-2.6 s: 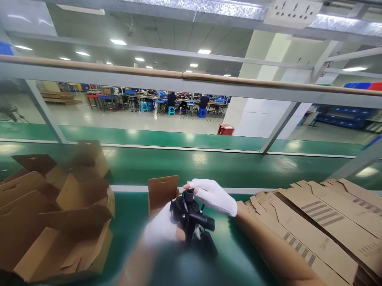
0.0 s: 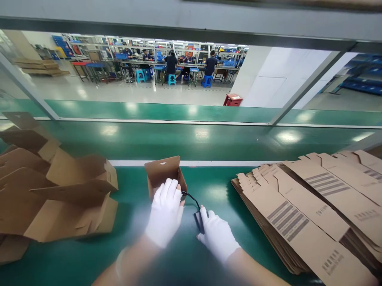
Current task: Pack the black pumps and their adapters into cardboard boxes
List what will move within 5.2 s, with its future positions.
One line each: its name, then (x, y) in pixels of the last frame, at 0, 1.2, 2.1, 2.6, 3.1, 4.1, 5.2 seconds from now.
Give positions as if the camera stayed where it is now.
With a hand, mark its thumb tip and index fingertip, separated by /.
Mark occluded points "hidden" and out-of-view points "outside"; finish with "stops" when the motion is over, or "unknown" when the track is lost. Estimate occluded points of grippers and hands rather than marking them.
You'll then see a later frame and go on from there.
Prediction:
black pump with cable and adapter: (180, 195) (165, 188) (157, 184) (174, 139) (171, 139) stops
brown cardboard box: (165, 183) (157, 183) (157, 177) (176, 135) (62, 126) stops
brown cardboard box with printed stripes: (298, 230) (298, 230) (298, 230) (309, 222) (314, 232) (218, 190) (215, 183)
left hand: (179, 201)/(180, 188) (177, 201)/(171, 198) (166, 203)/(172, 202) (174, 147)/(176, 145) (205, 165)/(201, 160) unknown
right hand: (206, 234)/(204, 207) (187, 187)/(182, 182) (182, 196)/(172, 192) (276, 171)/(273, 167) (283, 175)/(290, 177) (232, 173)/(226, 154) (233, 165)/(222, 161)

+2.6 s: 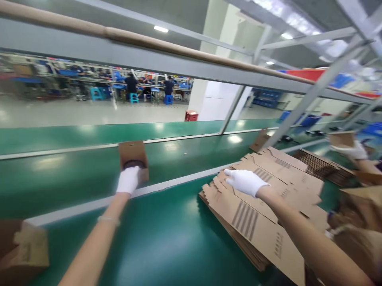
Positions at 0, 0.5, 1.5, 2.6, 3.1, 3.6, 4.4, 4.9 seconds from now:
brown cardboard box: (134, 164) outside stops
brown cardboard box with printed stripes: (257, 222) (263, 226) (168, 241) (172, 221) (182, 223) (184, 232) (146, 215) (161, 212)
left hand: (137, 173)/(139, 171) (169, 189)/(166, 183) unknown
right hand: (228, 179)/(226, 175) (235, 179)/(239, 179) (188, 202)/(179, 183) (188, 193)/(179, 189) (184, 204)/(173, 187) (180, 228)/(169, 204) (166, 257)/(165, 253) (177, 189)/(161, 186)

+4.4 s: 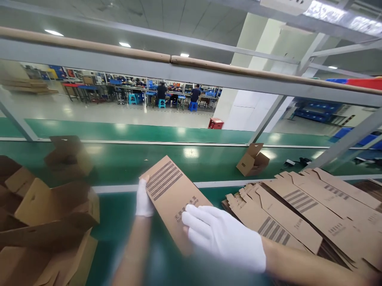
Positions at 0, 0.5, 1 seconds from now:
brown cardboard box with printed stripes: (176, 203) (191, 202) (181, 214)
left hand: (149, 174)/(158, 174) (180, 201)/(179, 184) (160, 185)/(160, 180)
right hand: (195, 238)/(194, 235) (208, 184)/(195, 178) (202, 170)/(200, 166)

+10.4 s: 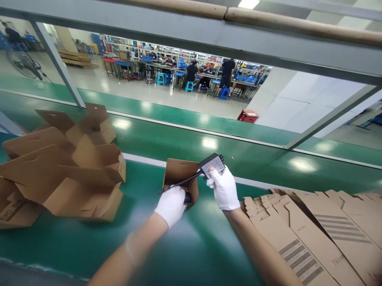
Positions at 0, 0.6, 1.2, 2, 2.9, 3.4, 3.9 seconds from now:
brown cardboard box with printed stripes: (181, 183) (179, 181) (179, 176) (189, 142) (130, 117) stops
black pump with cable and adapter: (184, 195) (172, 183) (174, 181) (189, 145) (130, 120) stops
brown cardboard box with printed stripes: (298, 258) (298, 258) (298, 258) (318, 278) (239, 186) (215, 189) (209, 190)
left hand: (183, 204)/(182, 195) (182, 205)/(185, 193) (176, 206)/(184, 199) (197, 159)/(196, 148) (226, 218)/(210, 167) (204, 176)/(200, 154) (207, 190)/(192, 156)
right hand: (209, 169)/(212, 169) (182, 185)/(182, 185) (190, 196)/(185, 191) (293, 209)/(305, 212) (263, 161)/(253, 152) (227, 174)/(228, 155) (209, 200)/(213, 186)

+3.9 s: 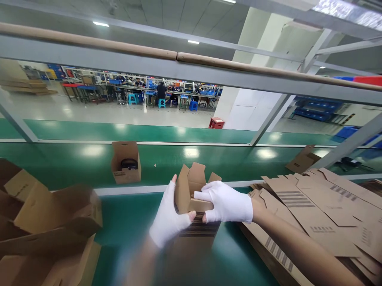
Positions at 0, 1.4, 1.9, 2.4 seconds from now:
brown cardboard box with printed stripes: (197, 214) (213, 223) (194, 208) (187, 201)
left hand: (195, 212)/(174, 177) (208, 246)/(204, 213) (183, 208)/(174, 183) unknown
right hand: (200, 222)/(201, 204) (210, 219)/(197, 195) (210, 193)/(204, 175) (200, 228)/(202, 226)

